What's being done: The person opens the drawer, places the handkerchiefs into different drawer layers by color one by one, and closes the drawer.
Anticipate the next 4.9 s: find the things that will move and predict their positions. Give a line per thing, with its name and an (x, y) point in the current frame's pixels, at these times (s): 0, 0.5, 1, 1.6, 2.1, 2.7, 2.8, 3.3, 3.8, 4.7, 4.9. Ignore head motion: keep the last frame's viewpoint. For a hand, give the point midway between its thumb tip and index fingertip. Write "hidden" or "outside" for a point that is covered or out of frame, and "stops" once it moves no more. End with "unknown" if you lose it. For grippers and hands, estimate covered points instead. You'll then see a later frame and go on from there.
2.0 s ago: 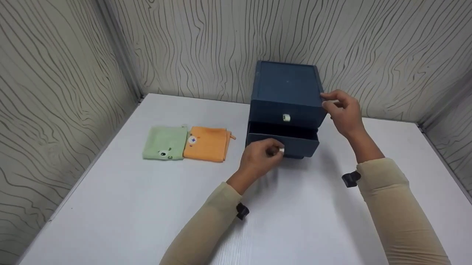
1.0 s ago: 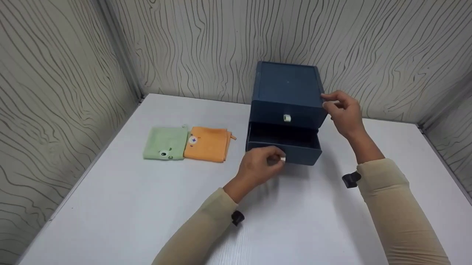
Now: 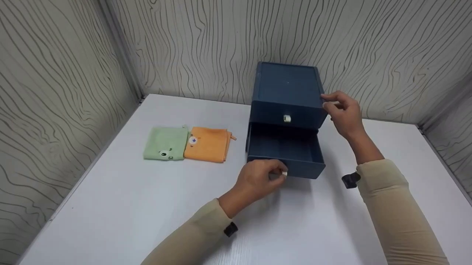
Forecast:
left hand: (291, 181) (290, 187) (288, 188) (288, 189) (283, 182) (257, 154) (253, 152) (239, 148) (237, 148) (233, 158) (231, 160)

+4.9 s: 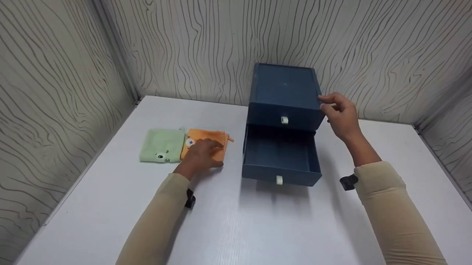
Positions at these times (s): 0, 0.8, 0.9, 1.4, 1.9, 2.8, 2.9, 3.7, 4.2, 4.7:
orange folded handkerchief: (205, 144) (205, 144) (205, 144) (205, 143) (206, 143) (207, 141) (207, 141) (210, 135) (213, 134) (220, 133)
left hand: (229, 162) (229, 160) (229, 158) (225, 160) (225, 163) (223, 155) (222, 154) (213, 143) (213, 138) (219, 133)

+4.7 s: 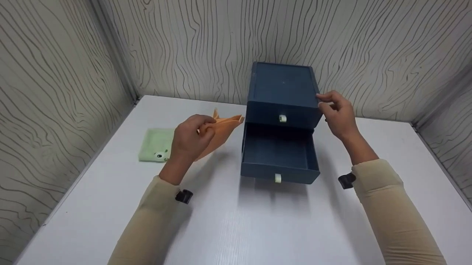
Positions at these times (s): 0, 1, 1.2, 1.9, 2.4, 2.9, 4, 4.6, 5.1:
orange folded handkerchief: (219, 132) (255, 118) (264, 120) (288, 155) (291, 156) (288, 152) (283, 146) (278, 145) (272, 145)
left hand: (217, 131) (255, 126) (264, 130) (286, 154) (288, 158) (283, 154) (279, 150) stops

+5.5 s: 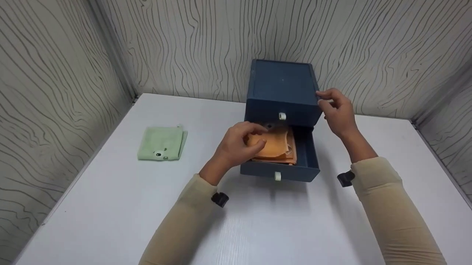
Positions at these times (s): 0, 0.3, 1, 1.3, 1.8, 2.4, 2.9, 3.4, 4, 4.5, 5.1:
blue plastic drawer with white tab: (281, 166) (281, 166) (281, 166) (281, 166) (281, 166) (284, 167) (283, 165) (283, 158) (282, 149) (281, 140) (283, 137)
left hand: (272, 144) (269, 149) (272, 172) (280, 182) (283, 185) (282, 184) (281, 183) (282, 174) (283, 164) (283, 154) (282, 148)

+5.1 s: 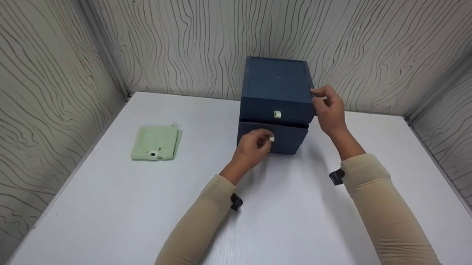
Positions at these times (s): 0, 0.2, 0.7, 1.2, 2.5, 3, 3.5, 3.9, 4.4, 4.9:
left hand: (277, 146) (278, 145) (278, 145) (274, 155) (275, 158) (274, 156) (274, 158) (274, 160) (274, 165) (274, 170)

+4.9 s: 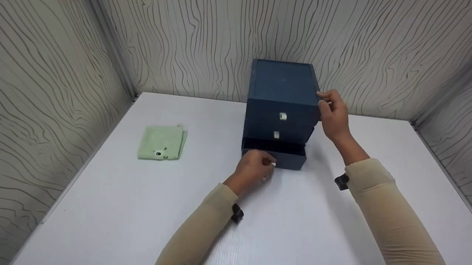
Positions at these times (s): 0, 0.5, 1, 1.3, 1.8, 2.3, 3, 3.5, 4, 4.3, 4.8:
blue plastic drawer with white tab: (275, 154) (275, 156) (275, 158) (275, 160) (276, 163) (276, 165) stops
left hand: (279, 172) (280, 176) (280, 183) (279, 185) (279, 189) (280, 193) (280, 197) (280, 199) (283, 201) (290, 199) (288, 185)

